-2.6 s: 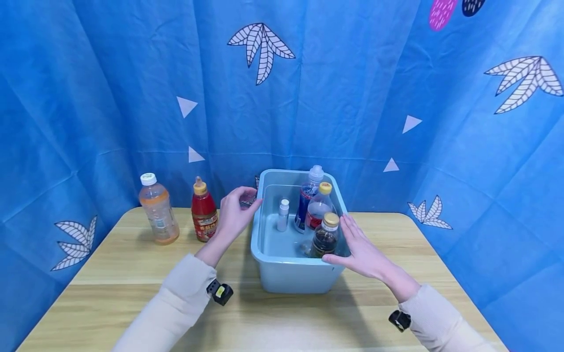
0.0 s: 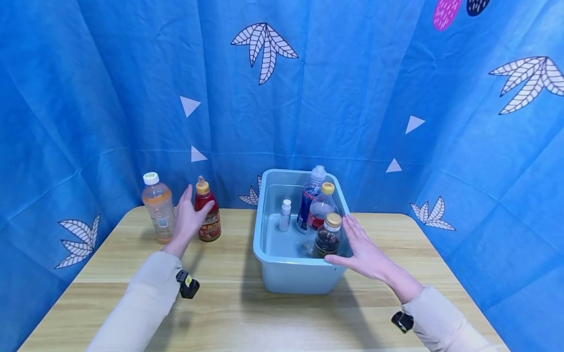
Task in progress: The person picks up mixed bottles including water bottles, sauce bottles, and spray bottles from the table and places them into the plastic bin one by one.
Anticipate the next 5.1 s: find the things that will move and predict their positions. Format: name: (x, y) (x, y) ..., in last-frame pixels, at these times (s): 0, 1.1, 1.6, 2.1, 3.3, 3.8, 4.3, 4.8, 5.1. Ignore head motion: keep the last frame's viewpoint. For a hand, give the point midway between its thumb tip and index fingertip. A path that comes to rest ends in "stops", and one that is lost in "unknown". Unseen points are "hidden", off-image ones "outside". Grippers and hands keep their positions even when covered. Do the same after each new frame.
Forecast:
red ketchup squeeze bottle with yellow nozzle cap: (208, 214) (208, 214) (208, 212) (208, 212) (218, 205) (221, 202) (225, 195) (229, 187) (236, 182)
left hand: (195, 192) (196, 185) (200, 185) (200, 186) (206, 174) (211, 167) (217, 158) (224, 148) (232, 143)

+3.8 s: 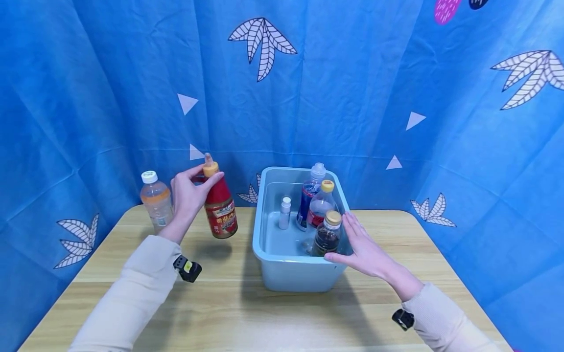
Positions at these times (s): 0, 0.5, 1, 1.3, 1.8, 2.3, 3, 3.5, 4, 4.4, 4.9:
red ketchup squeeze bottle with yellow nozzle cap: (219, 201) (224, 195) (227, 186) (234, 181) (253, 175) (268, 175) (280, 183) (282, 194) (281, 203) (283, 208) (284, 211)
left hand: (209, 166) (215, 157) (222, 147) (229, 141) (251, 134) (268, 135) (280, 148) (283, 161) (284, 173) (285, 179) (285, 182)

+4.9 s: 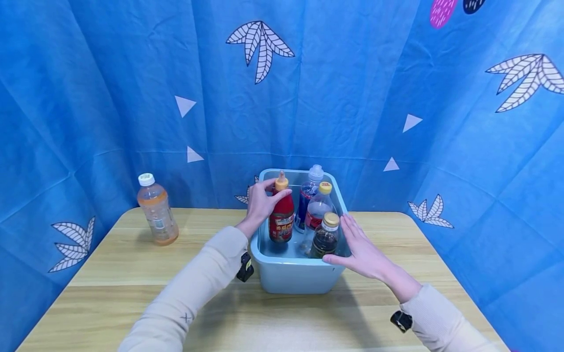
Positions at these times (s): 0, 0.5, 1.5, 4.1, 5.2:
red ketchup squeeze bottle with yellow nozzle cap: (282, 212) (283, 212) (283, 217) (282, 225) (282, 225)
left hand: (282, 183) (283, 184) (283, 189) (285, 200) (283, 200)

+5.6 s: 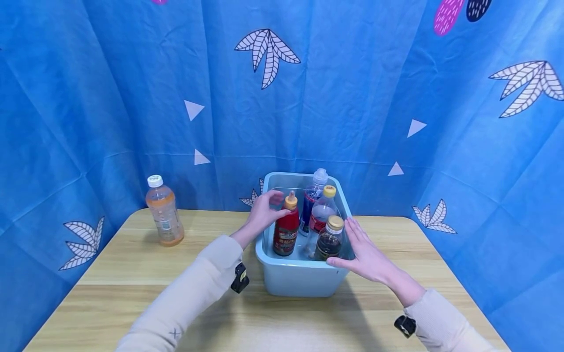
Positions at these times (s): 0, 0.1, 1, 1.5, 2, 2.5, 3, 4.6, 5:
left hand: (283, 202) (281, 202) (257, 205) (237, 212) (213, 214) (182, 212) (156, 201) (148, 182) (148, 182)

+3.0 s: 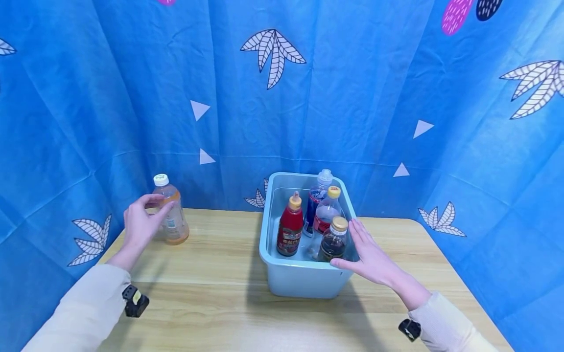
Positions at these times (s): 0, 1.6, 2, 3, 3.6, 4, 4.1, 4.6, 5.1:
clear bottle with orange label and white cap: (171, 211) (170, 210) (170, 210) (170, 210) (178, 208) (184, 206) (186, 205) (198, 205) (210, 203)
left hand: (162, 199) (155, 180) (155, 181) (153, 176) (160, 172) (166, 170) (170, 170) (184, 166) (198, 164)

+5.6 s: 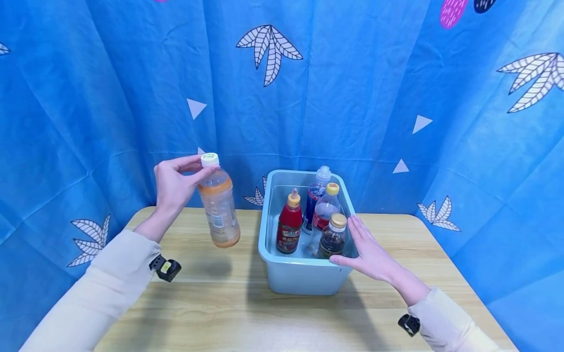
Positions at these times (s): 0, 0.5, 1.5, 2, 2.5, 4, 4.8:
clear bottle with orange label and white cap: (219, 203) (231, 201) (264, 196) (272, 196) (284, 203) (294, 232) (294, 238)
left hand: (204, 159) (218, 153) (253, 146) (264, 146) (276, 157) (293, 202) (293, 211)

